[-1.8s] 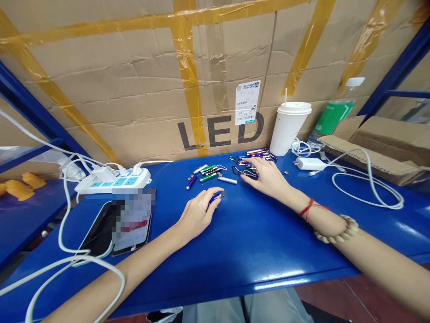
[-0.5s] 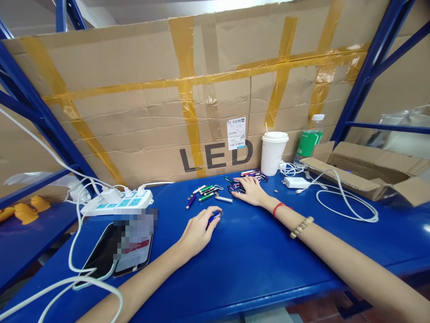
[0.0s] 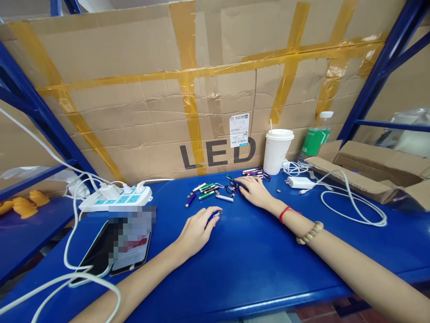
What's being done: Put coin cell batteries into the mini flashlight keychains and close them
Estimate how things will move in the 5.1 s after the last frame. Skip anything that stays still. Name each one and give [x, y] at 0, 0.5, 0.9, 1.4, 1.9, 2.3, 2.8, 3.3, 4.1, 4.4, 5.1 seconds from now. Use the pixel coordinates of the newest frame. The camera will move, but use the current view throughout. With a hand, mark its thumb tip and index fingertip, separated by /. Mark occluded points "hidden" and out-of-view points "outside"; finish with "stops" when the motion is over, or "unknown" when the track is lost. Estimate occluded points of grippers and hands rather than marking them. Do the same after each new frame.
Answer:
blue mini flashlight: [214, 214] [215, 214] [214, 214] [212, 213] [213, 213] [208, 209] [205, 208] [204, 209] [207, 212] stops
flashlight end cap with carabiner clip: hidden hidden hidden hidden [245, 194] [239, 194] [220, 223] [218, 216] [218, 223] [217, 223] [218, 206]
left hand: [217, 216]/[222, 211] [217, 216]/[220, 213] [216, 215]/[219, 214] [214, 213]/[218, 215] [214, 213]/[218, 214] [209, 210]/[212, 213] [208, 210]/[208, 215] [210, 211]/[206, 215] [213, 216]/[209, 218] stops
right hand: [239, 186]/[233, 181] [237, 191]/[233, 185] [236, 191]/[235, 184] [235, 193]/[235, 187] [244, 196]/[243, 193] [236, 192]/[238, 193] [213, 220]/[222, 222] [216, 210]/[209, 212] [219, 225]/[214, 219] [217, 227]/[219, 225] [221, 208]/[214, 205]

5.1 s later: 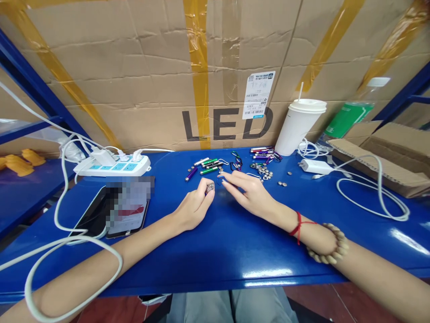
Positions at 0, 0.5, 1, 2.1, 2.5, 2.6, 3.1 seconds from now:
blue mini flashlight: [210, 188] [214, 190] [212, 193] [263, 152] [262, 156] stops
flashlight end cap with carabiner clip: [222, 182] [218, 186] [219, 198] hidden hidden hidden hidden
left hand: [215, 191]/[214, 193] [218, 194]/[216, 196] [215, 193]/[219, 190] [215, 191]/[214, 184] stops
right hand: [226, 185]/[217, 181] [224, 187]/[214, 183] [220, 191]/[212, 182] [272, 144]/[263, 146] [267, 153]/[266, 155] [262, 160]/[264, 161] [270, 161]/[273, 160]

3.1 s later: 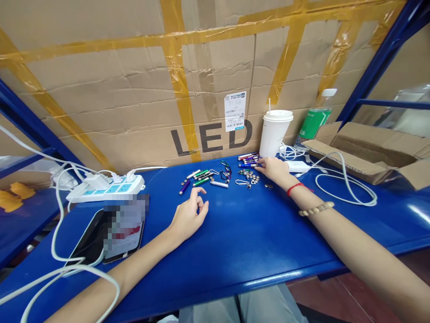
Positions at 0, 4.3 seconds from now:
left hand: [206, 203]/[206, 195] [241, 232]/[240, 230]
right hand: [256, 167]/[259, 166] [222, 189]/[222, 182]

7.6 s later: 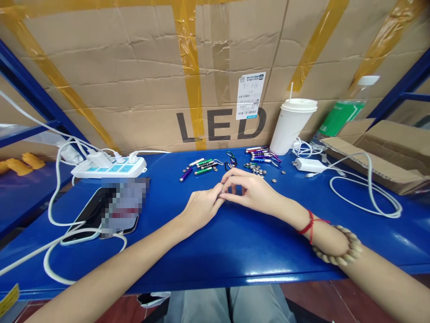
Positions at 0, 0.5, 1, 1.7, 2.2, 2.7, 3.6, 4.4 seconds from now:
silver coin cell battery: [274, 180] [267, 184] [243, 188] [226, 187] hidden hidden hidden hidden
silver coin cell battery: [284, 172] [284, 172] [284, 172] [284, 172] [284, 172] [280, 172] [223, 187] hidden
right hand: [222, 195]/[224, 194] [267, 183]/[272, 179] [247, 189]/[244, 189] [227, 188]/[226, 191] [234, 180]/[236, 180] [285, 172]/[281, 171] [227, 192]/[219, 181] [238, 178]/[234, 175]

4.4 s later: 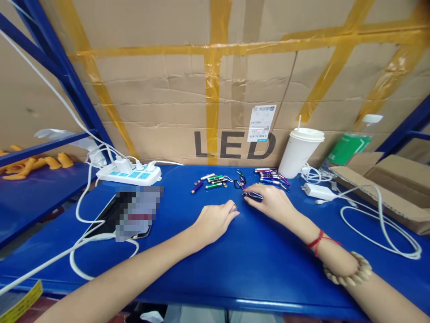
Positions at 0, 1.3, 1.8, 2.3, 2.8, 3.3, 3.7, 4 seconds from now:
small metal flashlight end cap: hidden [240, 197] [235, 199] [236, 200] [237, 203] [238, 206] stops
right hand: [248, 196]/[244, 193] [245, 200]/[242, 201] [240, 201]/[234, 197] [238, 201]/[235, 199] [233, 207]/[236, 209] stops

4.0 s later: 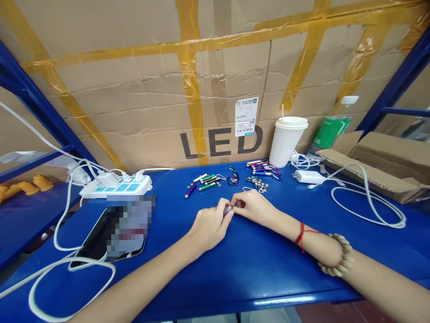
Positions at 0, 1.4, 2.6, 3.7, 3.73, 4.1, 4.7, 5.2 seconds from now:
left hand: [230, 212]/[228, 211] [223, 206]/[229, 210] [223, 207]/[228, 207] [225, 207]/[228, 207] [225, 207]/[229, 206] [225, 208]/[229, 212] [225, 207]/[232, 206] [228, 209]/[234, 203]
right hand: [230, 207]/[232, 209] [230, 206]/[227, 206] [232, 217]/[233, 212] [233, 198]/[230, 199] [233, 196]/[230, 197] [230, 202]/[227, 201] [230, 209]/[230, 210] [231, 206]/[236, 209]

